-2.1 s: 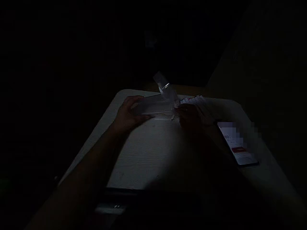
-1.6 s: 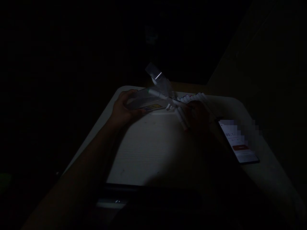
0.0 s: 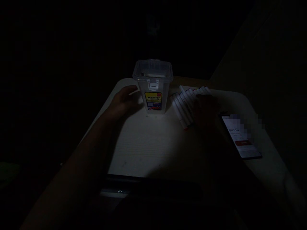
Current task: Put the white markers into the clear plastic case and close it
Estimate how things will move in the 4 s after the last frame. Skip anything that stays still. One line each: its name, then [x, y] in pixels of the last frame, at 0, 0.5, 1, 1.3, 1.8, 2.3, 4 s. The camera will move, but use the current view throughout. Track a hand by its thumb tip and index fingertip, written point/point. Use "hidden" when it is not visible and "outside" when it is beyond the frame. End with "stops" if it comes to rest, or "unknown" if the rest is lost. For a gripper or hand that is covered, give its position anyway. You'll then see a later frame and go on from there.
clear plastic case with hinged lid: [154, 88] [154, 88] [152, 86] [155, 86] [150, 82] [150, 83] hidden
white marker with orange ends: [179, 114] [179, 114] [179, 114] [179, 114] [177, 110] [176, 111] [197, 79]
right hand: [196, 100]/[196, 97] [195, 102]/[196, 91] [185, 106]/[184, 101] [179, 108]/[180, 107] [177, 112]/[180, 108] [177, 114]/[177, 111] [199, 69]/[202, 67]

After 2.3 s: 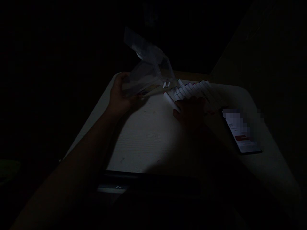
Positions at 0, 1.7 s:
white marker with orange ends: [174, 105] [198, 65]
right hand: [175, 109]/[176, 106] [200, 59]/[203, 57]

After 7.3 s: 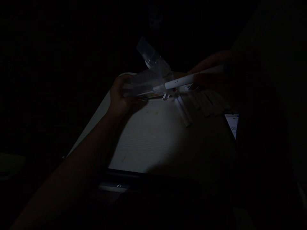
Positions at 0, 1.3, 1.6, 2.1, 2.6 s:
white marker with light blue ends: [189, 79] [160, 92] [159, 91] [153, 93] [152, 93]
right hand: [192, 76]/[188, 74] [169, 89]/[163, 92] [168, 89]/[163, 90] [167, 90]/[161, 94] [167, 90]/[161, 96]

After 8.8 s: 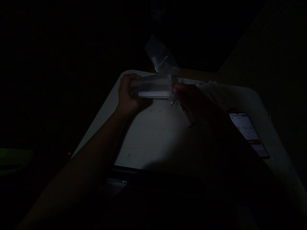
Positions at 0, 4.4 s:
right hand: [171, 87]/[169, 98] [177, 98]/[167, 95]

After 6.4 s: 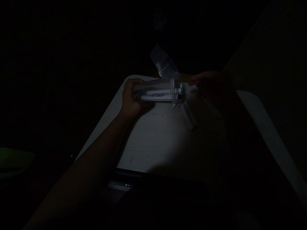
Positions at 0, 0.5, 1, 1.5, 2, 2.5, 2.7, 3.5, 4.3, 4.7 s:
white marker with blue ends: [164, 91] [164, 91] [165, 93] [180, 82] [182, 81] [158, 96] stops
white marker with blue ends: [190, 114] [190, 114] [190, 114] [190, 114] [190, 114] [191, 114] [191, 113] [191, 113] [205, 87] [218, 71]
right hand: [193, 80]/[188, 83] [182, 89]/[177, 88] [179, 92]/[177, 90] [199, 73]/[195, 69] [210, 67]/[205, 62] [176, 94]/[169, 93] [172, 91]/[166, 95] [189, 108]/[188, 105] [199, 94]/[209, 67] [211, 78]/[215, 64]

